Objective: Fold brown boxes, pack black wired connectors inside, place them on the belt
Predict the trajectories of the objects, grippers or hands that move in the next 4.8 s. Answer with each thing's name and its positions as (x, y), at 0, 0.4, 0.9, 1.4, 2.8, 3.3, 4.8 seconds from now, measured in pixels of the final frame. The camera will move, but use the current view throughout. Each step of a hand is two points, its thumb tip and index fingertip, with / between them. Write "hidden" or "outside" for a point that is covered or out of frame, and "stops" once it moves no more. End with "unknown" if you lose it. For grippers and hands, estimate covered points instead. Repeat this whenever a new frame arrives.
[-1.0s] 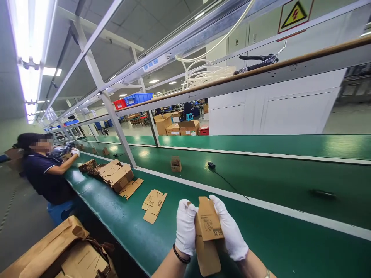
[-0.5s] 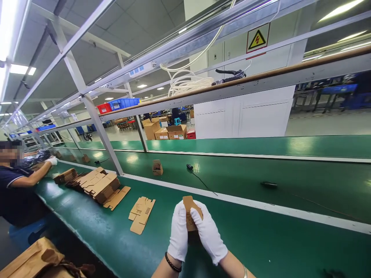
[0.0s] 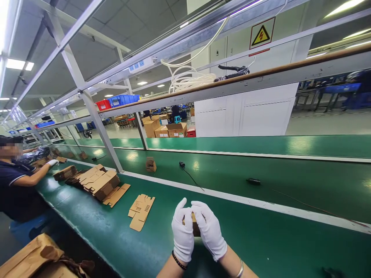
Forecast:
small brown cardboard box: (194, 222) (194, 208) (192, 208) (182, 216) (177, 209) stops
black connector with red wire: (254, 181) (254, 181) (254, 181) (254, 181) (177, 204) (192, 222) (178, 211)
left hand: (187, 210)/(191, 210) (200, 217)/(183, 195) (194, 218)/(177, 197) (182, 226)/(170, 201) (180, 196)/(182, 193) (207, 231)/(204, 217) (191, 217)/(185, 205)
right hand: (195, 210)/(191, 210) (208, 203)/(204, 193) (189, 213)/(184, 212) (202, 180)/(202, 181) (200, 211)/(197, 208) (196, 212)/(195, 212) (185, 214)/(184, 214)

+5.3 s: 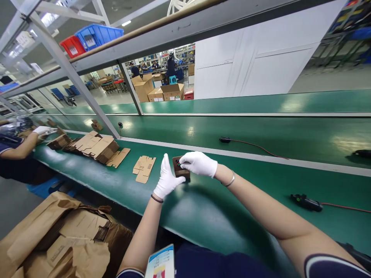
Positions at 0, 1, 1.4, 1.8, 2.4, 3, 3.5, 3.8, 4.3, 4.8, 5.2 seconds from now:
small brown cardboard box: (181, 169) (177, 158) (174, 140) (163, 122) (106, 123) stops
small brown cardboard box: (144, 168) (144, 168) (144, 168) (144, 168) (146, 168) (210, 178) (200, 173) (204, 166) (205, 172) (199, 166) (196, 161)
left hand: (184, 177)/(170, 153) (181, 176)/(179, 161) (176, 166)/(174, 154) (164, 133)/(161, 128) (150, 159)/(143, 159) (203, 171)/(199, 166) (181, 154)/(184, 160) (192, 152)/(196, 154) (197, 158)/(201, 161) (192, 163)/(191, 157) (188, 171)/(182, 155)
right hand: (183, 165)/(180, 165) (181, 171)/(180, 171) (179, 162)/(177, 162) (207, 169)/(203, 169) (188, 172)/(183, 173) (207, 152)/(203, 147) (208, 154)/(196, 151) (203, 158)/(202, 153) (208, 159)/(201, 162) (206, 162)/(203, 155) (195, 163)/(186, 160)

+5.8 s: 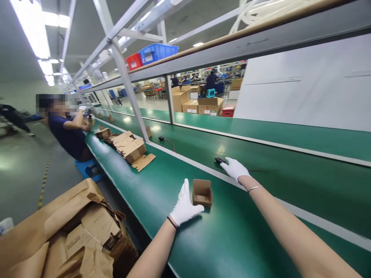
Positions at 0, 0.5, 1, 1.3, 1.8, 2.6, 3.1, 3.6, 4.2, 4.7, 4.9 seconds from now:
black connector with red wire: (220, 161) (214, 167) (237, 204) (241, 214) (239, 227) (229, 235) (232, 223) (240, 242) (241, 241) (230, 228) (227, 223)
left hand: (200, 206)/(187, 179) (214, 196)/(212, 184) (228, 202)/(240, 211) (237, 208)/(234, 198) (251, 232)/(232, 202) (199, 197)/(217, 207) (222, 205)/(225, 199) (260, 265)/(246, 223) (255, 256)/(248, 229) (228, 224)/(214, 193) (224, 222)/(205, 191)
right hand: (222, 162)/(224, 160) (219, 166)/(220, 170) (247, 186)/(245, 195) (244, 230)/(246, 242) (240, 229)/(240, 235) (230, 238)/(227, 240) (243, 244)/(237, 243) (237, 208)/(234, 210) (232, 221)/(232, 222) (225, 223)/(217, 218) (223, 219)/(216, 220)

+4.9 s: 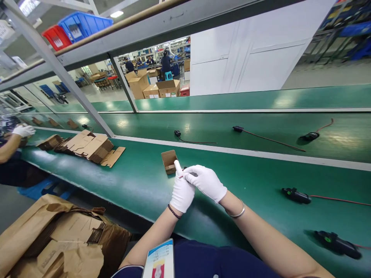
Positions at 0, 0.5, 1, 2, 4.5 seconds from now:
small brown cardboard box: (170, 162) (170, 162) (170, 162) (170, 159) (109, 117)
black connector with red wire: (185, 171) (181, 167) (180, 157) hidden hidden
left hand: (189, 175)/(173, 160) (183, 172)/(170, 157) (177, 174)/(157, 152) (176, 170)/(171, 156) unknown
right hand: (185, 172)/(182, 175) (180, 172)/(183, 167) (179, 158)/(178, 156) (175, 165)/(173, 165) unknown

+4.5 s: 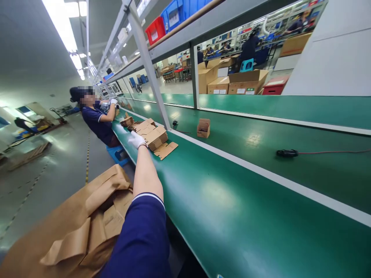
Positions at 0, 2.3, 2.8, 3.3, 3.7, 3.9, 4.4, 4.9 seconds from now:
small brown cardboard box: (166, 150) (264, 200) (269, 201) (269, 201) (269, 201) (269, 201) (284, 215) (311, 237)
stack of flat brown box blanks: (156, 137) (161, 138) (168, 138) (171, 136) (172, 138) (173, 139) (178, 160) (187, 172)

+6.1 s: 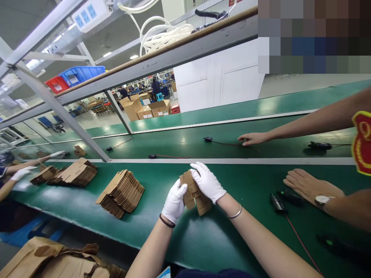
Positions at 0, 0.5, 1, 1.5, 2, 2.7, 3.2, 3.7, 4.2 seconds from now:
small brown cardboard box: (195, 192) (192, 193) (187, 188) (189, 187) (186, 178) (187, 181) (176, 179) (180, 179) (180, 179)
black connector with red wire: (319, 146) (319, 146) (319, 146) (319, 146) (319, 146) (319, 146) (319, 146) (209, 150) (156, 184)
left hand: (187, 183)/(189, 175) (181, 182)/(179, 183) (175, 173)/(177, 174) (182, 175)/(184, 175) (187, 181)/(184, 173) (185, 190)/(168, 169) (180, 188)/(170, 173) (187, 197)/(179, 181) (179, 173)/(179, 169)
right hand: (192, 168)/(190, 163) (196, 165)/(191, 165) (187, 176)/(182, 172) (193, 177)/(188, 173) (197, 172)/(196, 164) (188, 193)/(185, 194) (196, 189)/(197, 186) (208, 144)/(210, 148) (184, 181)/(180, 173)

